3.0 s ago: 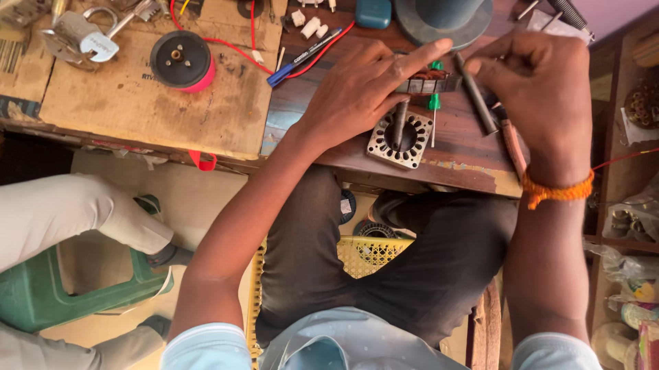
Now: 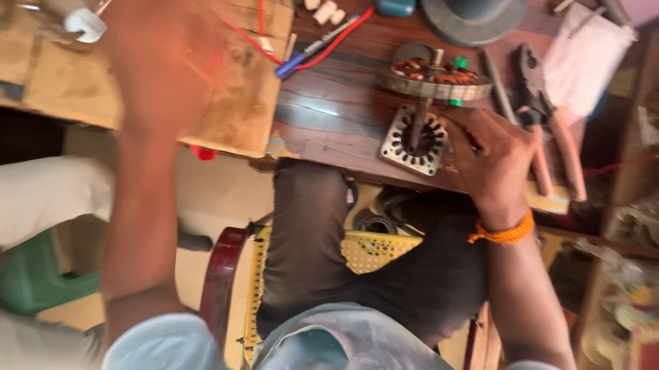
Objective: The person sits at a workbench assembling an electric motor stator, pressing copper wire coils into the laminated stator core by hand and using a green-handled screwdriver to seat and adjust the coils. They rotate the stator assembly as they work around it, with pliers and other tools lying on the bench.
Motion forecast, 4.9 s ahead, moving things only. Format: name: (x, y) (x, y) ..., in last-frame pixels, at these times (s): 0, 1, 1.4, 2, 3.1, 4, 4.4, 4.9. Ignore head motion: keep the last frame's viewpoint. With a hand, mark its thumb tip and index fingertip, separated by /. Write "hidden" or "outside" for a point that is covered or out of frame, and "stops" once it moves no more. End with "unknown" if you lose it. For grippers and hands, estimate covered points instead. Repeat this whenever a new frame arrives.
round copper-wound stator on a shaft: (433, 81) (424, 81) (431, 74) (444, 76) (439, 76) (430, 75) (452, 81) (441, 78)
left hand: (258, 74)/(261, 59) (429, 123)/(373, 51) (410, 104)/(377, 49) (443, 104)/outside (428, 115)/(439, 106) (425, 101)/(422, 100) (442, 97)/(482, 26) (446, 103)/(458, 14)
right hand: (450, 121)/(450, 114) (458, 54)/(460, 51) (465, 17)/(474, 11) (528, 72)/(536, 67) (469, 149)/(470, 143) (456, 30)/(461, 26) (513, 31)/(520, 28) (461, 112)/(463, 105)

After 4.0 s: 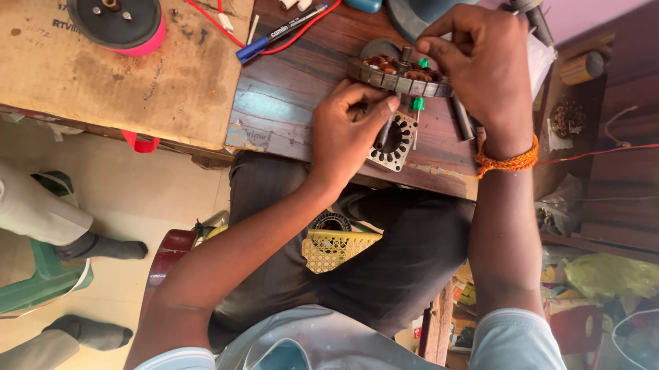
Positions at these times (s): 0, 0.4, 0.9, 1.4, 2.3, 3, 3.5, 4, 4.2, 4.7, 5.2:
round copper-wound stator on a shaft: (399, 79) (423, 86) (414, 82) (410, 83) (393, 82) (413, 88) (416, 86) (405, 81) stops
left hand: (397, 103)/(393, 103) (413, 101)/(463, 33) (417, 107)/(440, 19) (404, 114)/(409, 109) (394, 117)/(376, 121) (414, 109)/(439, 26) (406, 107)/(445, 69) (399, 116)/(397, 110) (402, 117)/(389, 120) (402, 116)/(384, 119) (403, 109)/(386, 111)
right hand: (428, 37)/(433, 33) (476, 43)/(482, 41) (430, 116)/(433, 110) (422, 143)/(425, 133) (421, 58)/(426, 54) (465, 91)/(472, 88) (414, 126)/(413, 118) (436, 149)/(439, 143) (444, 126)/(450, 127) (426, 62)/(433, 58) (424, 50)/(427, 47)

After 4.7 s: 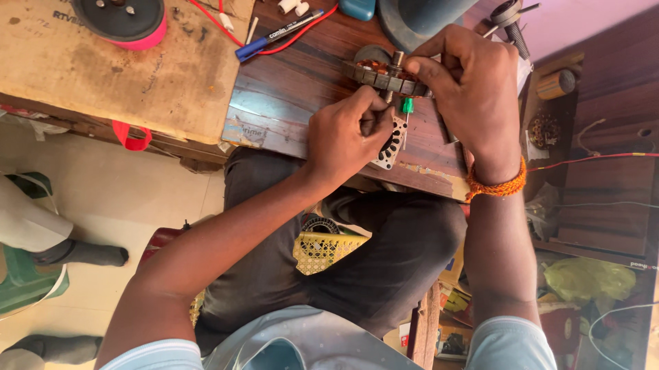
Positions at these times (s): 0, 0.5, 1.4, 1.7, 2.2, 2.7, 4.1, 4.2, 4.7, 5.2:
round copper-wound stator on a shaft: (390, 78) (394, 79) (407, 83) (405, 84) (394, 81) (393, 83) (405, 85) (403, 84) (390, 83) (389, 80)
left hand: (392, 112)/(376, 114) (393, 106)/(377, 107) (397, 100)/(422, 41) (399, 105)/(424, 96) (388, 115)/(389, 111) (379, 109)/(374, 108) (388, 117)/(401, 107) (388, 112)/(394, 106) (389, 113)/(377, 113) (392, 112)/(377, 116)
right hand: (415, 62)/(421, 58) (413, 52)/(416, 49) (431, 106)/(434, 106) (406, 124)/(412, 125) (427, 128)/(433, 128) (418, 59)/(421, 55) (408, 137)/(408, 130) (415, 141)/(416, 133) (418, 89)/(426, 86) (419, 65)/(422, 59)

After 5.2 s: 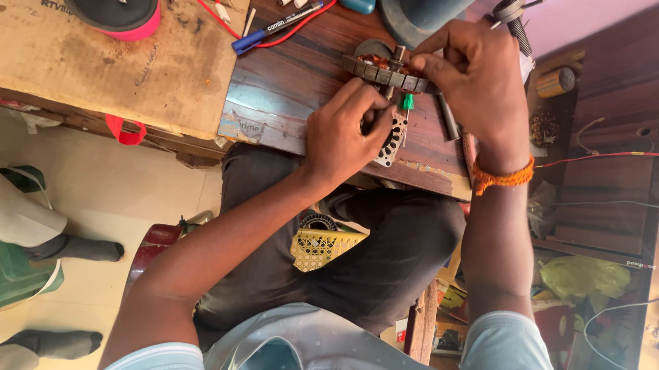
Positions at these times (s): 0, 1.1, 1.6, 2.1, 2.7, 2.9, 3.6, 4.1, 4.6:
round copper-wound stator on a shaft: (389, 74) (412, 80) (405, 81) (395, 77) (390, 76) (390, 75) (409, 78) (410, 80) (400, 76)
left hand: (392, 107)/(377, 111) (407, 100)/(440, 32) (392, 106)/(402, 102) (400, 117)/(386, 117) (391, 99)/(378, 102) (400, 107)/(389, 107) (397, 92)/(439, 28) (391, 89)/(437, 57) (390, 105)/(396, 99)
right hand: (420, 60)/(423, 53) (411, 118)/(413, 112) (405, 148)/(407, 137) (440, 113)/(446, 111) (418, 47)/(420, 49) (428, 40)/(430, 44) (441, 98)/(445, 90) (408, 114)/(408, 110) (418, 139)/(417, 134)

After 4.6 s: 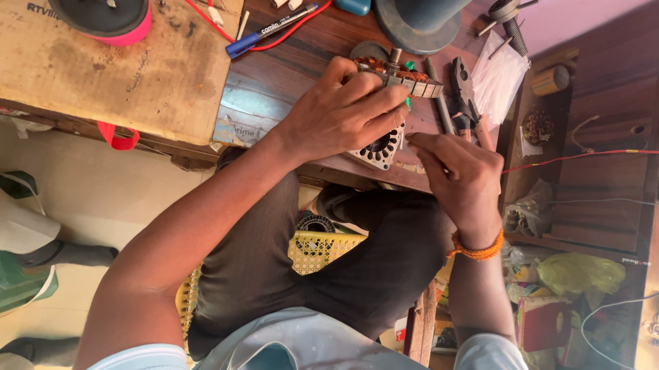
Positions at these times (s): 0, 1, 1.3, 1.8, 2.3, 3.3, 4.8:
left hand: (386, 110)/(392, 104) (391, 113)/(371, 117) (398, 115)/(384, 115) (403, 106)/(439, 32) (405, 106)/(431, 31) (389, 131)/(389, 123) (397, 108)/(390, 104)
right hand: (415, 145)/(414, 139) (417, 54)/(420, 53) (425, 41)/(430, 37) (467, 98)/(471, 93) (429, 119)/(433, 115) (426, 144)/(428, 139) (426, 49)/(431, 48)

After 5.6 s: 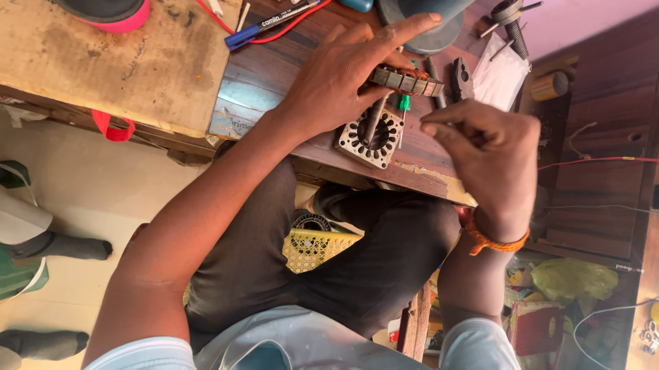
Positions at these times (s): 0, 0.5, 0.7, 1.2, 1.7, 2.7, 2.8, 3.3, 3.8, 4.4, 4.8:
round copper-wound stator on a shaft: (402, 80) (404, 82) (393, 77) (381, 74) (387, 74) (407, 79) (407, 79) (405, 80) (394, 77) (383, 73) (389, 74)
left hand: (393, 92)/(421, 24) (386, 114)/(395, 105) (384, 113)/(385, 108) (392, 117)/(377, 114) (389, 104)/(373, 107) (405, 108)/(444, 11) (404, 106)/(443, 10) (392, 98)/(439, 81) (388, 121)/(394, 114) (396, 107)/(394, 103) (388, 99)/(385, 96)
right hand: (432, 127)/(433, 119) (397, 146)/(395, 139) (415, 152)/(414, 144) (419, 80)/(426, 71) (422, 51)/(423, 44) (439, 107)/(443, 101) (440, 107)/(444, 100) (399, 137)/(398, 132) (440, 150)/(442, 143) (422, 65)/(425, 60) (426, 44)/(426, 41)

